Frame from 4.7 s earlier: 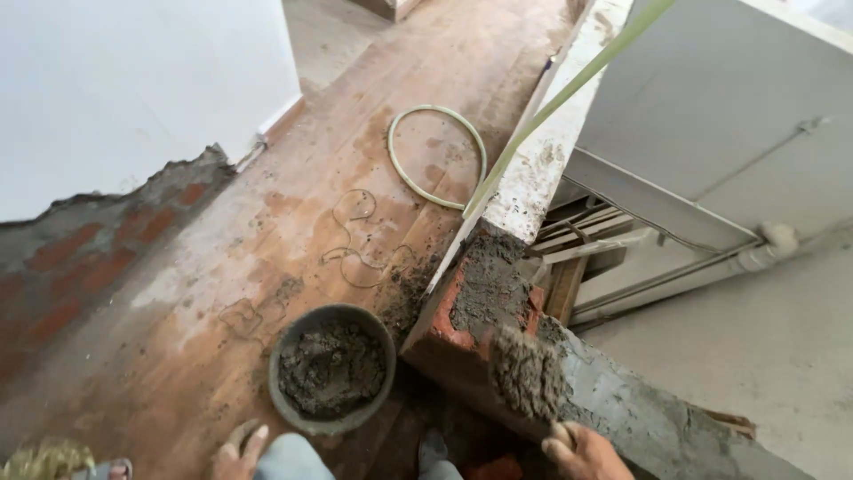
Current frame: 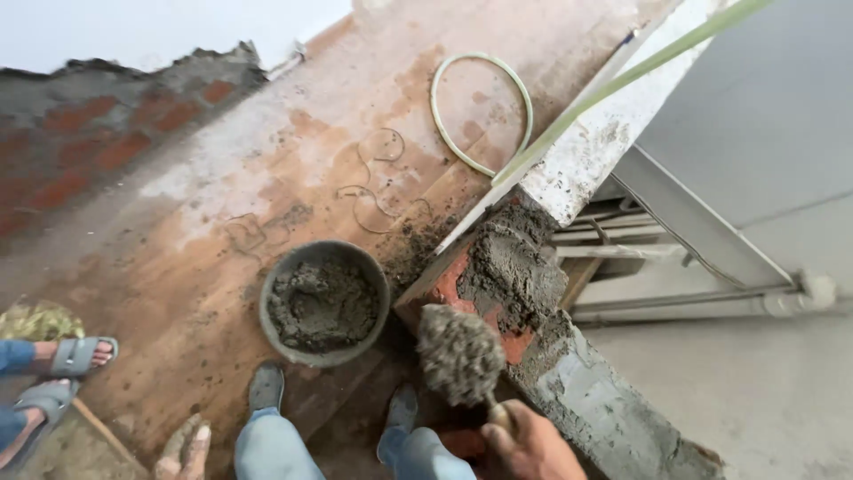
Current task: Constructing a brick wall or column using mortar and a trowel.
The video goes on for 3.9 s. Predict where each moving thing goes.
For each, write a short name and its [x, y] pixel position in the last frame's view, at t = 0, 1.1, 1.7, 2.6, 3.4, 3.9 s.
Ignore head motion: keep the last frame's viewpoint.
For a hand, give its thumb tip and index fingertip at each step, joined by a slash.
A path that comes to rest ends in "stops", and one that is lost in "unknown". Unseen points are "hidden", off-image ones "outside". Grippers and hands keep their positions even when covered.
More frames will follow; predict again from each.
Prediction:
metal trowel with wooden handle: [465, 363] [492, 331] [467, 299] [467, 331] [539, 345] [538, 365]
left hand: [193, 442]/[190, 429] [466, 280]/[457, 256] [479, 243]/[474, 249] [449, 259]/[457, 259] [456, 360]/[452, 356] [476, 359]/[471, 351]
right hand: [486, 429]/[492, 422] [501, 393]/[508, 379] [468, 335]/[454, 354] [476, 363]/[470, 382] [578, 384]/[571, 391] [578, 385]/[576, 396]

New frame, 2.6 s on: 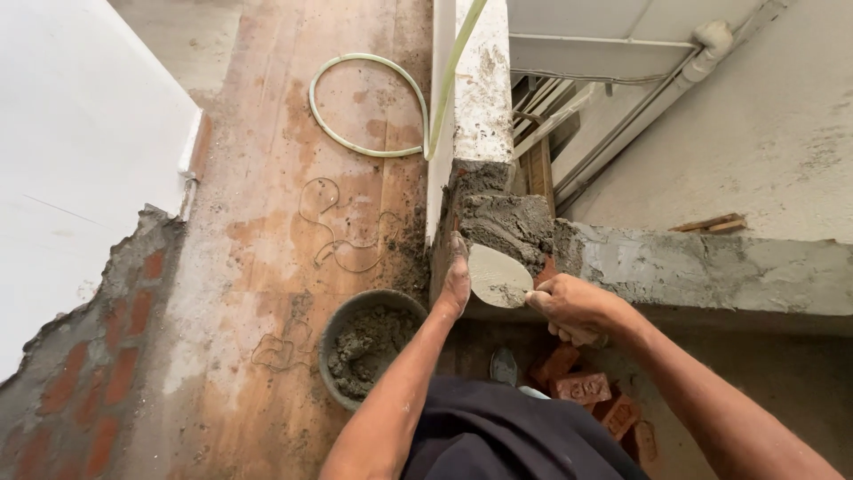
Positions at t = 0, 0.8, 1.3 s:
metal trowel with wooden handle: [505, 280] [557, 250] [567, 263]
left hand: [452, 242]/[454, 235] [511, 303]/[505, 302] [523, 291]/[515, 289]
right hand: [528, 296]/[534, 310] [601, 254]/[600, 261] [602, 255]/[605, 262]

